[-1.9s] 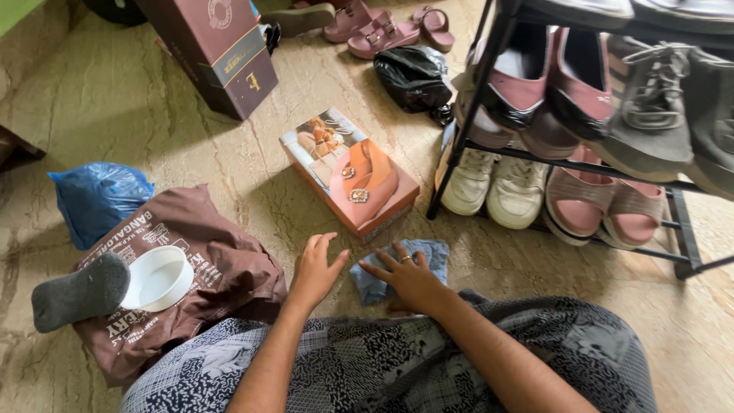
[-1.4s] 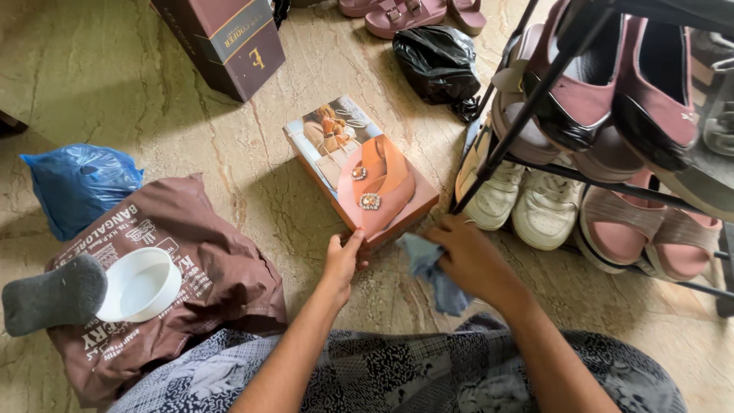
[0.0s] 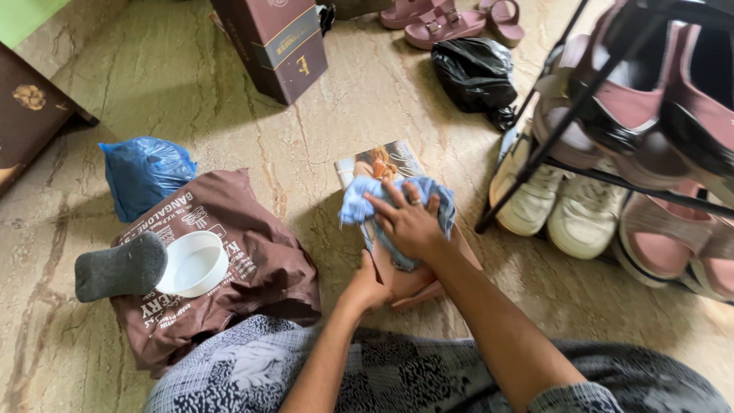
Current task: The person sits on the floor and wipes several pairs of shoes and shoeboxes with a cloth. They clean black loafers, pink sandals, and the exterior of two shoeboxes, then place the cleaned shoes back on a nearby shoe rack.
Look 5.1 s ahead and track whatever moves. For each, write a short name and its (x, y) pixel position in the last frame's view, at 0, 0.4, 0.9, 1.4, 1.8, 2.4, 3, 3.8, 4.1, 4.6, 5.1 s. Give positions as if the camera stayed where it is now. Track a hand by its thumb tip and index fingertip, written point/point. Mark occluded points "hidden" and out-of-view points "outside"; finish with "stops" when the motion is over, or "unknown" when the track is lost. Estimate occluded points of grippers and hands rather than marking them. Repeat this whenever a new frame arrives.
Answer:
blue cloth: (390, 209) (377, 164) (374, 216) (454, 261) (492, 204) (372, 338) (444, 227) (478, 233) (460, 242) (464, 230) (432, 271)
orange printed shoebox lid: (404, 224) (397, 220) (394, 212) (404, 222) (420, 114) (246, 184) (269, 176) (402, 223) (401, 225) (398, 233) (385, 241)
orange shoebox base: (408, 250) (398, 242) (398, 239) (407, 257) (421, 268) (421, 268) (405, 225) (403, 251) (402, 253) (400, 259) (384, 265)
left hand: (393, 293)/(359, 250) (388, 289)/(358, 247) (385, 275)/(351, 241) (377, 284)/(374, 264) (371, 215)/(359, 186) (287, 223)/(307, 219) (287, 227)/(319, 218) (362, 226)/(345, 241) (371, 235)/(344, 247) (384, 259)/(339, 223) (385, 262)/(360, 229)
right hand: (378, 218)/(368, 194) (365, 169)/(359, 148) (362, 228)/(354, 203) (444, 264)/(461, 225) (475, 216)/(483, 180) (400, 321)/(364, 290) (444, 240)/(459, 229) (488, 225)/(478, 228) (456, 230)/(448, 229) (453, 254)/(466, 236) (435, 288)/(441, 272)

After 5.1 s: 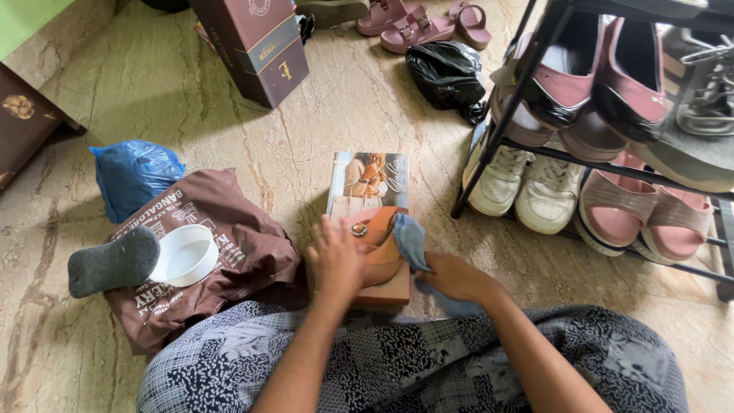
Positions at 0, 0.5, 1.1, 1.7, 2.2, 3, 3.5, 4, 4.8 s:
blue cloth: (415, 250) (370, 218) (345, 166) (351, 163) (374, 240) (419, 171) (423, 175) (411, 232) (402, 260)
orange printed shoebox lid: (369, 224) (372, 218) (369, 222) (369, 220) (378, 217) (386, 222) (381, 220) (381, 216) (378, 213)
left hand: (370, 244)/(345, 215) (400, 255)/(360, 224) (404, 260)/(361, 219) (402, 250)/(355, 210) (368, 244)/(338, 217) (391, 242)/(352, 211) (392, 241)/(348, 212) (382, 235)/(338, 213) (373, 233)/(327, 221)
right hand: (418, 266)/(424, 252) (378, 247)/(377, 240) (348, 184)/(340, 163) (355, 191)/(342, 167) (355, 278)/(340, 254) (418, 191)/(427, 171) (415, 204)/(431, 179) (395, 269)/(415, 237) (398, 298)/(389, 260)

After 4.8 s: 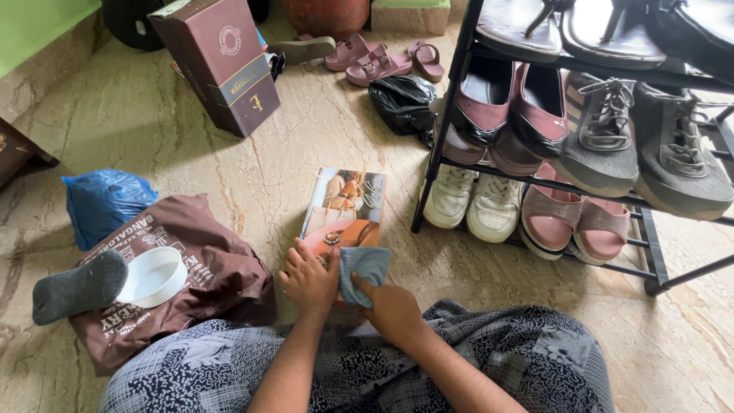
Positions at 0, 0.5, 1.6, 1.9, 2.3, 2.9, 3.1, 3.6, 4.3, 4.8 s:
blue cloth: (364, 272) (358, 264) (347, 276) (343, 252) (359, 265) (341, 262) (342, 259) (314, 214) (318, 175) (353, 168)
orange shoebox base: (342, 255) (331, 259) (359, 248) (359, 248) (359, 248) (348, 243) stops
left hand: (337, 248)/(293, 239) (335, 254)/(296, 242) (335, 265)/(314, 251) (351, 270)/(332, 242) (377, 268)/(351, 237) (351, 271)/(324, 250) (352, 270)/(324, 245) (323, 217)/(296, 201) (330, 167)/(316, 169) (359, 175)/(361, 163)
right hand: (361, 308)/(352, 273) (370, 297)/(353, 266) (345, 321)/(342, 292) (353, 302)/(342, 265) (364, 250)/(355, 240) (376, 241)/(388, 218) stops

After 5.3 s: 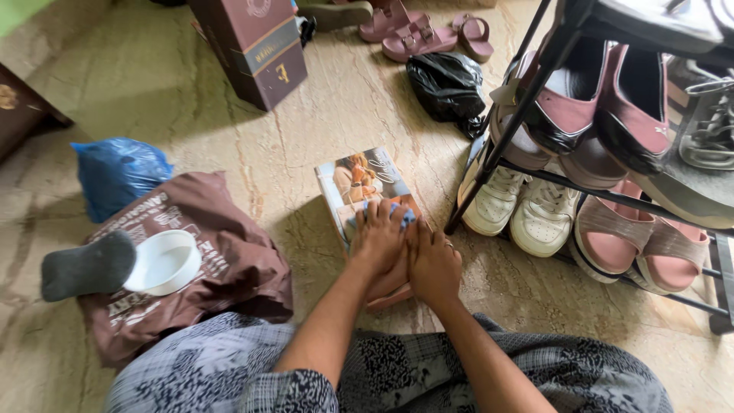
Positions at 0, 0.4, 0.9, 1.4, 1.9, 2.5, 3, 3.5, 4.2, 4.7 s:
blue cloth: (396, 216) (381, 252) (381, 251) (358, 196) (354, 158) (419, 214) (393, 245) (385, 237) (374, 184) (406, 246)
orange printed shoebox lid: (373, 220) (371, 221) (373, 223) (370, 226) (369, 220) (366, 221) (363, 245) (362, 254) (370, 255) (371, 249)
orange shoebox base: (376, 243) (374, 242) (375, 244) (373, 245) (372, 236) (369, 243) (366, 266) (364, 273) (373, 271) (376, 270)
left hand: (410, 226)/(404, 205) (408, 264)/(399, 244) (403, 258)/(390, 236) (379, 203)/(369, 182) (373, 160)/(361, 142) (412, 220)/(414, 193) (331, 236)/(323, 221) (339, 238)/(308, 228) (344, 239)/(310, 229) (345, 237)/(311, 223)
right hand: (410, 242)/(421, 220) (415, 246)/(423, 220) (411, 243)/(420, 221) (409, 242)/(419, 219) (405, 240)/(417, 214) (401, 249)/(423, 209) (389, 275)/(409, 240) (371, 257)/(397, 222) (373, 182)/(388, 186) (404, 244)/(420, 251)

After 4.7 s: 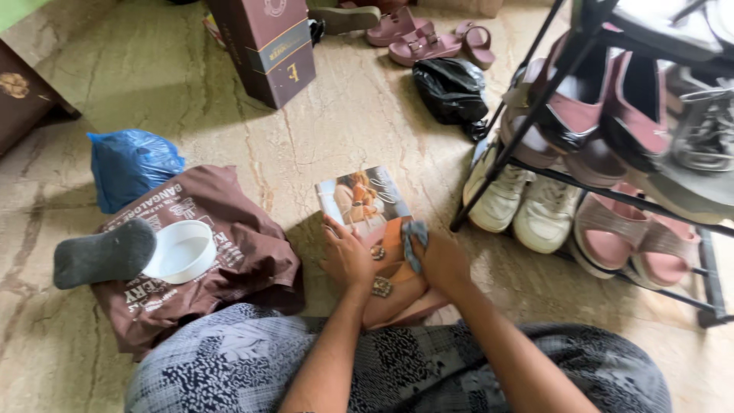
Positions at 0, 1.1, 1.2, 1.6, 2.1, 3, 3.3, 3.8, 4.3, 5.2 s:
blue cloth: (414, 241) (379, 191) (376, 191) (372, 227) (375, 309) (327, 203) (332, 180) (393, 182) (432, 267) (455, 284)
orange shoebox base: (383, 264) (387, 267) (385, 266) (381, 261) (391, 256) (383, 251) (381, 250) (388, 252) (386, 258) (369, 255)
left hand: (355, 231)/(323, 217) (359, 231)/(325, 218) (357, 233)/(325, 220) (347, 226)/(325, 221) (342, 229)/(336, 229) (349, 235)/(329, 236) (352, 240)/(332, 235) (356, 237)/(337, 233) (356, 238)/(339, 235) (403, 272)/(368, 235)
right hand: (413, 238)/(427, 246) (378, 197)/(390, 174) (375, 194)/(387, 171) (369, 249)/(370, 218) (375, 321)/(371, 287) (326, 205)/(324, 183) (332, 180)/(334, 162) (394, 181)/(400, 170) (428, 262)/(437, 258) (456, 276)/(456, 273)

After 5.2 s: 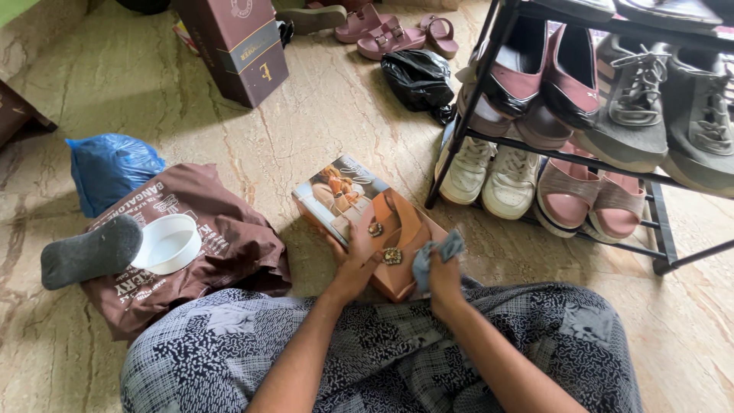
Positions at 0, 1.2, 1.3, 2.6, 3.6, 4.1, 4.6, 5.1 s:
blue cloth: (434, 258) (428, 252) (429, 254) (384, 231) (376, 226) (382, 225) (383, 217) (383, 214)
orange printed shoebox lid: (365, 224) (357, 221) (360, 223) (400, 242) (405, 226) stops
orange shoebox base: (353, 241) (356, 242) (358, 244) (401, 258) (403, 235) stops
maroon Lee Cooper shoebox: (233, 47) (233, 47) (233, 47) (233, 47) outside outside (226, 60) (229, 82)
left hand: (382, 250)/(348, 219) (364, 252)/(353, 259) (362, 252)/(351, 258) (367, 233)/(364, 235) outside (228, 18)/outside (239, 122)/(197, 127) (259, 133)/(203, 141)
right hand: (434, 250)/(434, 249) (422, 249)/(429, 246) (423, 253)/(430, 248) (380, 233)/(389, 208) (379, 221)/(398, 196) (378, 222)/(396, 199) (377, 218)/(391, 194) (376, 205)/(391, 190)

